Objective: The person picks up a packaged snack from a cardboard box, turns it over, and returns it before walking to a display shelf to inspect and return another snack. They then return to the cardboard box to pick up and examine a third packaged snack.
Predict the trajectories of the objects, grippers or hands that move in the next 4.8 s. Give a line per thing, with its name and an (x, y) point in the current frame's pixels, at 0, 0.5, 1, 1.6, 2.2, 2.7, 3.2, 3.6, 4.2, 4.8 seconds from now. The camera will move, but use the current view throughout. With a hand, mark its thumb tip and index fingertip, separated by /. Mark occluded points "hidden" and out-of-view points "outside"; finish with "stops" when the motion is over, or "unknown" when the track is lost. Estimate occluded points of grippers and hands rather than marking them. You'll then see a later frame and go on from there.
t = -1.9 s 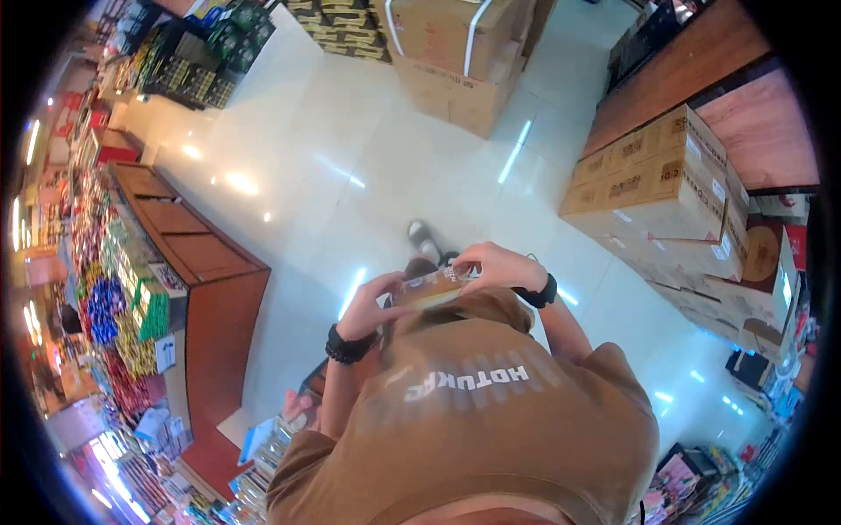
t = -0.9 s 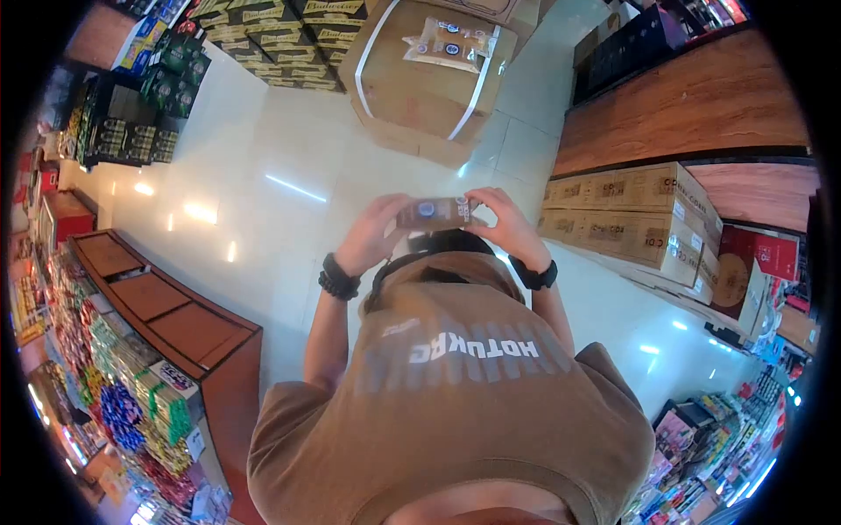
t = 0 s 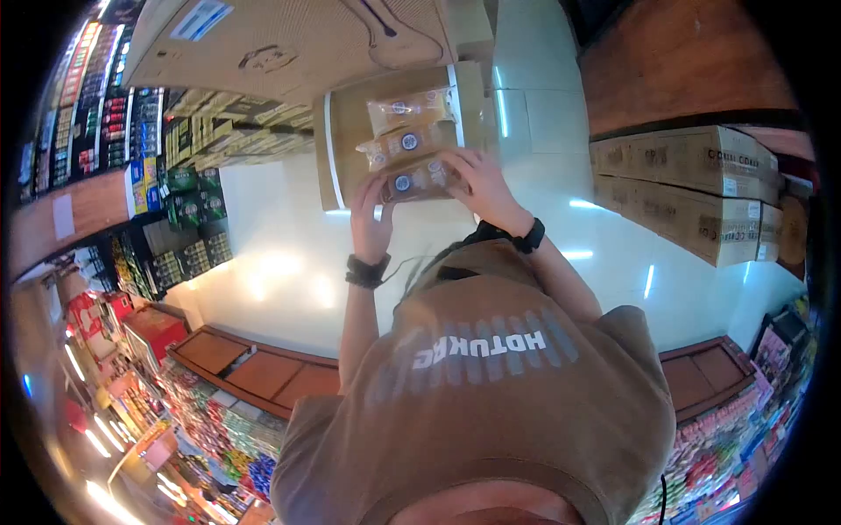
wrapped brown cake with blue logo: (418, 180) (416, 159) stops
left hand: (390, 201)/(384, 178) (407, 189)/(404, 161) (476, 266)/(483, 259) (509, 336)/(518, 327) (516, 432)/(522, 432) (530, 447)/(532, 449) (548, 450)/(546, 453) (524, 475)/(521, 477) (511, 505)/(508, 512) (511, 509)/(507, 518)
right hand: (452, 189)/(444, 152) (455, 183)/(454, 155) (498, 272)/(501, 263) (506, 339)/(515, 328) (510, 433)/(515, 428) (511, 434)/(510, 431) (526, 468)/(525, 465) (507, 479)/(506, 477) (491, 507)/(490, 513) (493, 506)/(493, 513)

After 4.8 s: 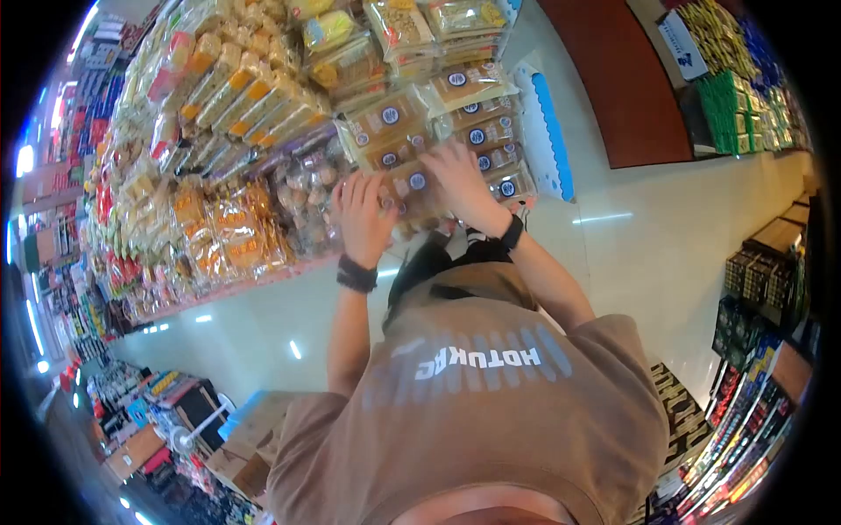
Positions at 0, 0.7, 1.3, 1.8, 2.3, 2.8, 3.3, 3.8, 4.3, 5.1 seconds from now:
wrapped brown cake with blue logo: (411, 184) (426, 294) (484, 419) (496, 471) (525, 493) (562, 513) (570, 521) (585, 516) (588, 516) (585, 524)
left hand: (392, 209)/(381, 174) (393, 299)/(404, 266) (451, 400)/(485, 392) (482, 446)/(500, 444) (526, 478)/(533, 482) (571, 495)/(574, 503) (583, 504)/(583, 512) (591, 501)/(596, 504) (585, 500)/(594, 500) (564, 511)/(559, 513)
right hand: (439, 185)/(423, 156) (442, 328)/(458, 296) (483, 437)/(505, 429) (480, 492)/(500, 481) (503, 497)/(515, 492) (544, 514)/(548, 513) (555, 517)/(558, 522) (577, 514)/(582, 518) (578, 513)/(580, 518) (557, 512)/(553, 514)

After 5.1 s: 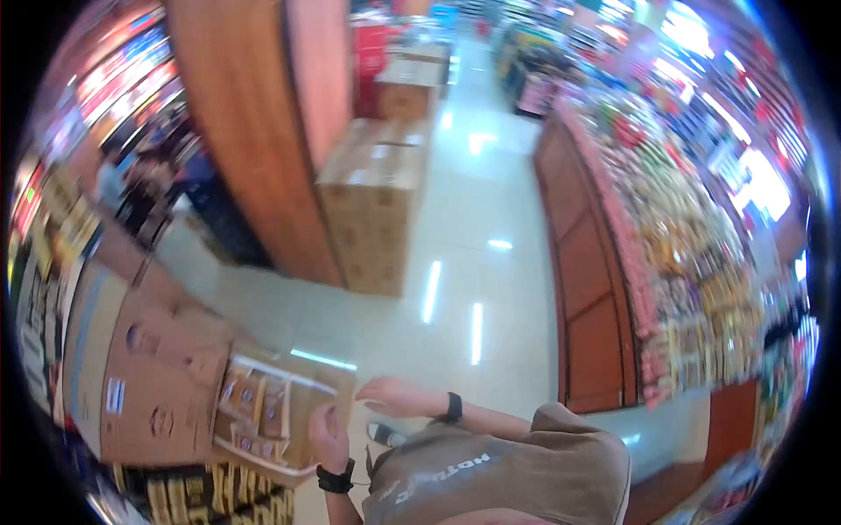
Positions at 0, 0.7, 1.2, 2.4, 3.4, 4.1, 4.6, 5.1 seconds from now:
wrapped brown cake with blue logo: hidden hidden (678, 376) (678, 376) (681, 359) (628, 359) (570, 389) (493, 414)
left hand: (337, 417)/(332, 407) (547, 384)/(552, 371) (602, 364)/(610, 358) (667, 360)/(674, 361) (685, 349)/(692, 342) (633, 353)/(626, 338) (571, 405)/(555, 392) (503, 432)/(484, 431)
right hand: (370, 408)/(359, 400) (555, 377)/(551, 372) (604, 370)/(603, 368) (672, 374)/(681, 375) (684, 367)/(693, 363) (651, 367)/(650, 357) (601, 389)/(596, 373) (524, 391)/(509, 392)

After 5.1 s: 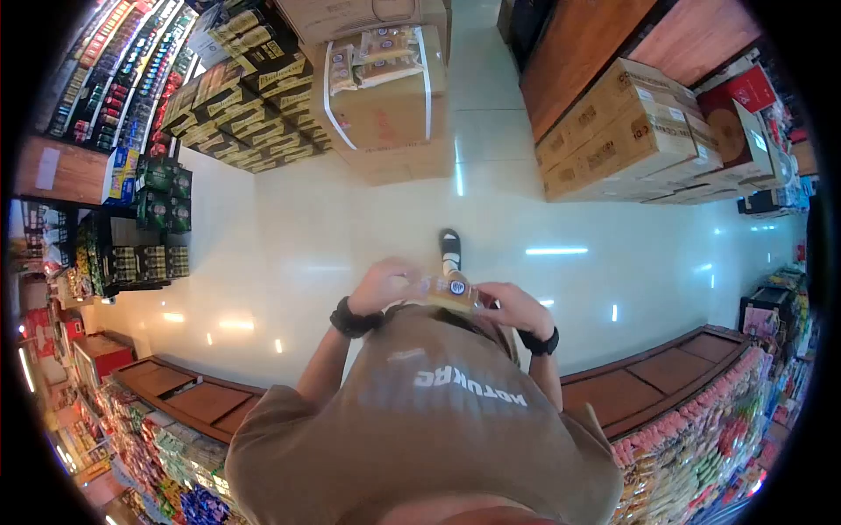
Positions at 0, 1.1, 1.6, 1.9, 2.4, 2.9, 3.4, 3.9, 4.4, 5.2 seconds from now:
wrapped brown cake with blue logo: (444, 289) (388, 101) (381, 70) (384, 65) (382, 71) stops
left hand: (422, 295)/(421, 274) (360, 99)/(351, 80) (351, 64)/(344, 49) (355, 52)/(354, 38) (421, 84)/(427, 78) (462, 176)/(475, 175) (486, 299)/(496, 304) (520, 381)/(523, 388) (560, 443)/(559, 449) (535, 512)/(537, 522)
right hand: (477, 314)/(475, 297) (416, 85)/(409, 60) (398, 53)/(390, 35) (394, 51)/(393, 32) (429, 93)/(441, 69) (484, 193)/(505, 181) (488, 319)/(498, 318) (489, 383)/(497, 384) (517, 457)/(520, 458) (511, 518)/outside

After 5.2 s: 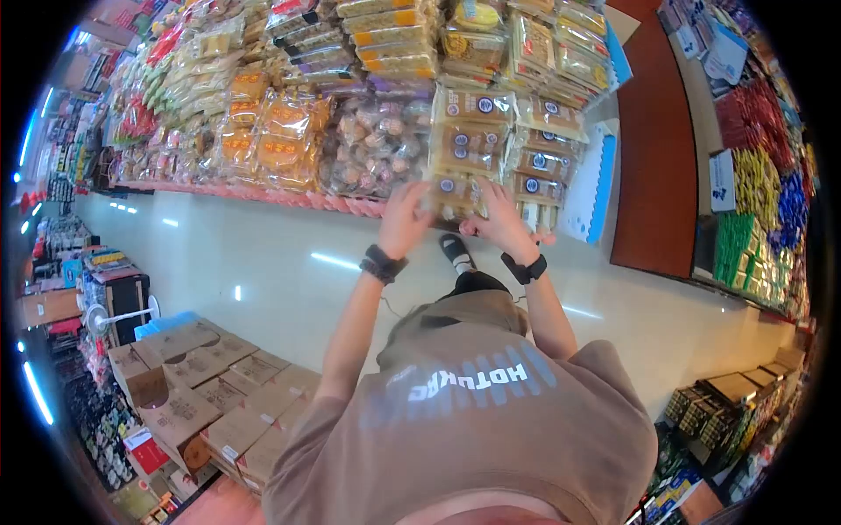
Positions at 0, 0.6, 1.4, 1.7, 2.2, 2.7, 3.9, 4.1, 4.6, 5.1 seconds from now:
wrapped brown cake with blue logo: (455, 190) (448, 189) (371, 381) (399, 449) (434, 502) outside outside outside outside outside
left hand: (429, 212)/(427, 187) (421, 203)/(420, 169) (386, 402)/(360, 398) (413, 465)/(390, 468) (458, 508)/(445, 515) outside outside outside outside outside
right hand: (472, 217)/(480, 179) (477, 208)/(471, 179) (374, 360)/(352, 352) (397, 425)/(377, 422) (416, 487)/(409, 492) outside outside outside outside outside

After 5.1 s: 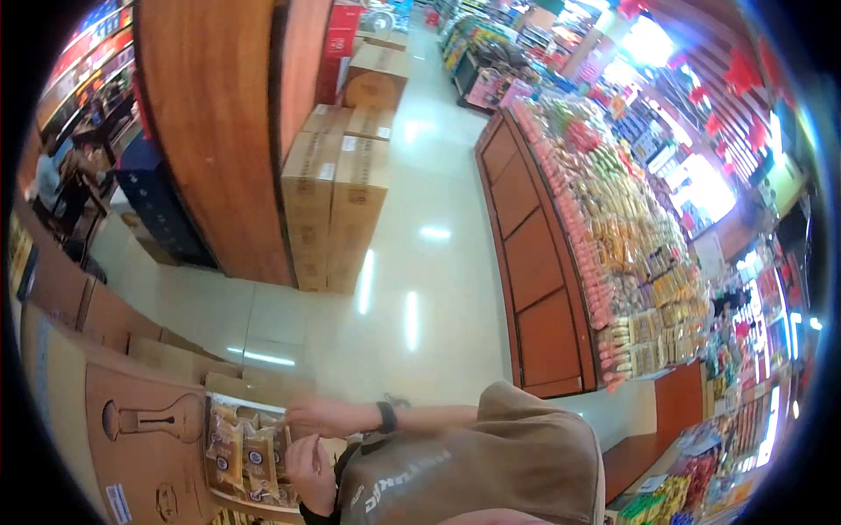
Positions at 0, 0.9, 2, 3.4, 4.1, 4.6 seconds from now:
left hand: (319, 448)/(315, 439) (497, 395)/(496, 384) (649, 260)/(647, 234) (701, 294)/(705, 294) (684, 257)/(688, 255) (691, 265)/(695, 262)
right hand: (306, 433)/(289, 422) (499, 380)/(494, 375) (688, 278)/(696, 272) (708, 335)/(714, 331) (700, 292)/(707, 289) (696, 292)/(702, 287)

